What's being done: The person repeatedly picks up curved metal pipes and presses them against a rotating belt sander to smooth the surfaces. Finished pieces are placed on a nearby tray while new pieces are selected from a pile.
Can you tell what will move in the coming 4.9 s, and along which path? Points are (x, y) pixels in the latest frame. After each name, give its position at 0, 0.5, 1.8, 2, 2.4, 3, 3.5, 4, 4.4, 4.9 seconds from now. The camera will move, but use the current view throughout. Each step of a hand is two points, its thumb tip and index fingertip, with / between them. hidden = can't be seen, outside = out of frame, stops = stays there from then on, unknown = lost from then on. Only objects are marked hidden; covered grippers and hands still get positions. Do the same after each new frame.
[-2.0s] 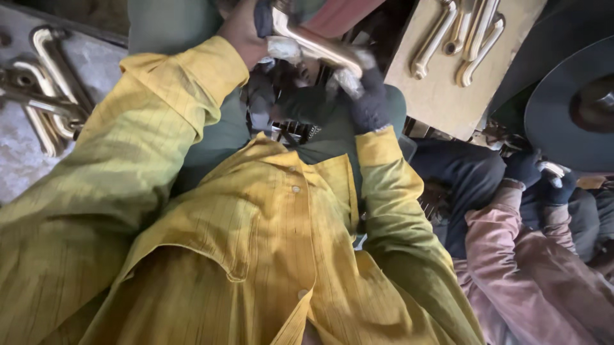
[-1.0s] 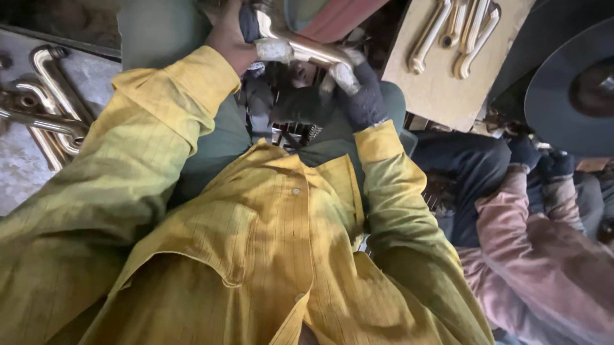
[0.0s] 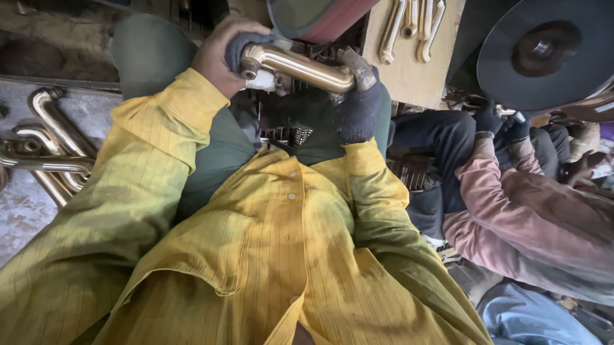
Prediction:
curved brass pipe: (299, 66) (299, 64) (272, 61) (263, 58) (281, 60) (256, 60) (280, 58) (258, 55) (280, 62) (262, 59)
left hand: (271, 78)/(263, 32) (267, 71)/(265, 31) (226, 40)/(217, 24) (215, 35)/(209, 38) (236, 50)/(226, 38) (210, 40)/(207, 47) (231, 49)/(217, 43) (210, 33)/(208, 39) (238, 52)/(220, 29) (227, 37)/(219, 29)
right hand: (334, 82)/(345, 55) (317, 83)/(340, 53) (323, 68)/(309, 63) (318, 52)/(297, 69) (307, 82)/(315, 53) (305, 70)/(295, 71) (305, 84)/(311, 60) (303, 69)/(296, 65) (312, 84)/(317, 63) (315, 76)/(303, 75)

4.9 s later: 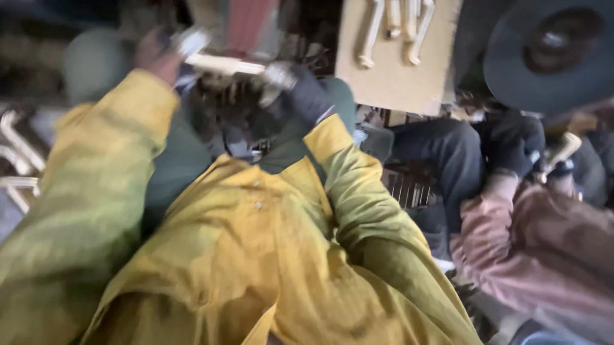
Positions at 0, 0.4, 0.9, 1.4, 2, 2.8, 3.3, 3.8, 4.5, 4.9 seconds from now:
curved brass pipe: (228, 65) (264, 127) (425, 70) (409, 51) (359, 76) stops
curved brass pipe: (23, 142) (23, 142) (23, 142) (23, 142) (23, 142) (23, 142) (23, 142) (23, 142) (62, 160) (87, 169)
curved brass pipe: (17, 182) (17, 182) (17, 182) (17, 182) (17, 182) outside (6, 189) outside outside outside
left hand: (188, 46)/(181, 39) (212, 99)/(214, 80) (183, 87)/(178, 69) (181, 92)/(176, 71) (177, 122)/(177, 100) (68, 199)/(42, 194) (89, 208)/(61, 198) (59, 215)/(45, 205) (105, 188)/(91, 183) (80, 183)/(65, 188)
right hand: (273, 76)/(264, 76) (293, 146)/(281, 121) (407, 91)/(424, 78) (401, 78)/(423, 64) (243, 143)/(237, 128) (245, 143)/(247, 133) stops

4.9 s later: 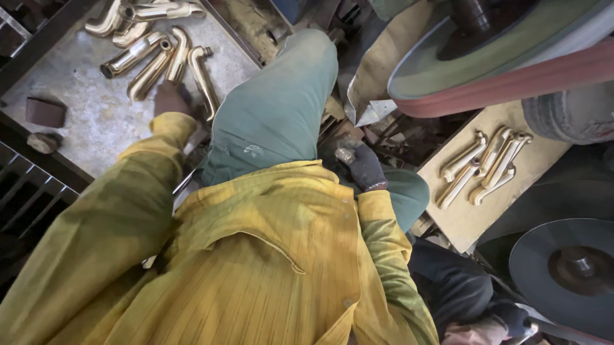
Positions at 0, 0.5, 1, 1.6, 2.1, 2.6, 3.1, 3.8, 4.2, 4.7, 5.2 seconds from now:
curved brass pipe: (202, 82) (192, 79) (249, 39) (420, 147) (387, 148) (414, 129) (394, 120) (408, 114) (420, 101) (391, 93) (378, 92)
left hand: (190, 88)/(175, 83) (212, 99)/(192, 95) (254, 85)/(248, 59) (304, 102)/(325, 61) (362, 123)/(379, 98) (378, 103)/(383, 90) (373, 93)/(379, 88) stops
right hand: (340, 153)/(343, 144) (338, 152)/(342, 143) (345, 147)/(348, 129) (405, 173)/(405, 140) (372, 188)/(409, 150) (417, 165)/(458, 154) (389, 149)/(425, 134) (411, 137)/(452, 121) (445, 113)/(474, 90) (466, 66)/(468, 57) (384, 91)/(374, 83)

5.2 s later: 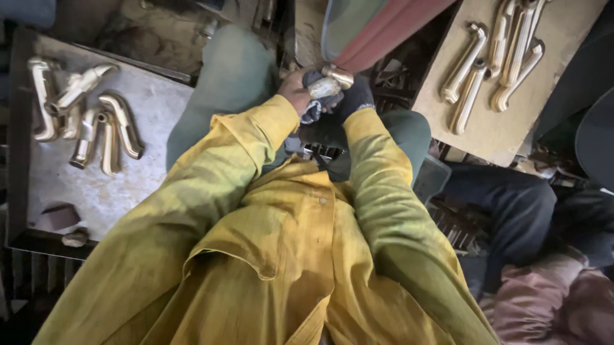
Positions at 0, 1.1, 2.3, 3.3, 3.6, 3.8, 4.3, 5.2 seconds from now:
curved brass pipe: (339, 77) (370, 100) (355, 85) (355, 83) (366, 86) (364, 86) (348, 83) (350, 80)
left hand: (330, 86)/(332, 78) (330, 98)/(329, 56) (332, 85)/(319, 50) (331, 81)/(319, 48) (336, 90)/(320, 49) (336, 89)/(322, 48) (324, 81)/(310, 61) (322, 79)/(307, 42)
right hand: (347, 70)/(334, 67) (386, 130)/(401, 104) (390, 95)/(382, 98) (384, 99)/(382, 87) (377, 113)/(398, 86) (373, 110)/(395, 85) (385, 83)/(371, 89) (373, 99)/(375, 80)

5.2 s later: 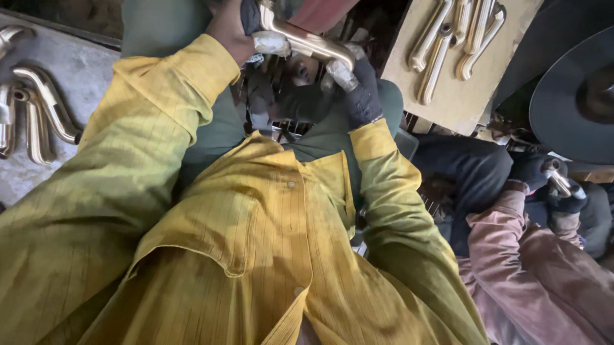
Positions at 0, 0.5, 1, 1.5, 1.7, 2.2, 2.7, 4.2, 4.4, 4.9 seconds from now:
curved brass pipe: (309, 43) (299, 45) (308, 46) (292, 45) (294, 41) (300, 44) (282, 40) (281, 47) (273, 81) (422, 67)
left hand: (278, 42)/outside (268, 41)/(264, 17) (275, 46)/(260, 16) (245, 22)/(236, 13) (252, 25)/(243, 14) (257, 28)/(248, 25) (241, 19)/(238, 20) (257, 19)/(248, 0) (267, 58)/(265, 28) (234, 27)/(229, 5)
right hand: (334, 65)/(336, 44) (333, 50)/(318, 66) (330, 65)/(337, 45) (324, 47)/(305, 61) (319, 54)/(317, 45) (314, 64)/(322, 42) (313, 55)/(302, 57) (321, 70)/(315, 59) (315, 106)/(304, 87) (432, 97)/(444, 83)

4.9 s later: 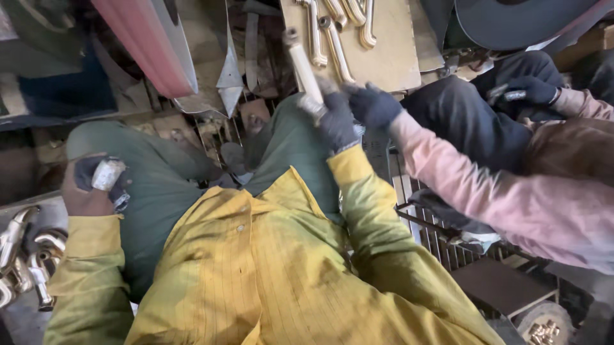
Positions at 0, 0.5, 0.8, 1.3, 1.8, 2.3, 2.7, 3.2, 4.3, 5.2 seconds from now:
curved brass pipe: (304, 72) (333, 29) (330, 39) (313, 47) stops
left hand: (116, 167)/(104, 155) (130, 166)/(119, 156) (127, 168)/(115, 156) (144, 168)/(129, 153) (118, 171)/(113, 164) (145, 160)/(139, 151) (167, 160)/(161, 151) (174, 163)/(165, 155) (153, 157)/(149, 148) (155, 157)/(150, 150)
right hand: (304, 100)/(309, 81) (329, 50)/(348, 32) (332, 67)/(349, 47) (240, 142)/(240, 125) (213, 165)/(213, 151) (214, 168)/(214, 154) (214, 170)/(220, 154) (212, 172)/(221, 159) (212, 172)/(218, 159) (214, 171)/(224, 157)

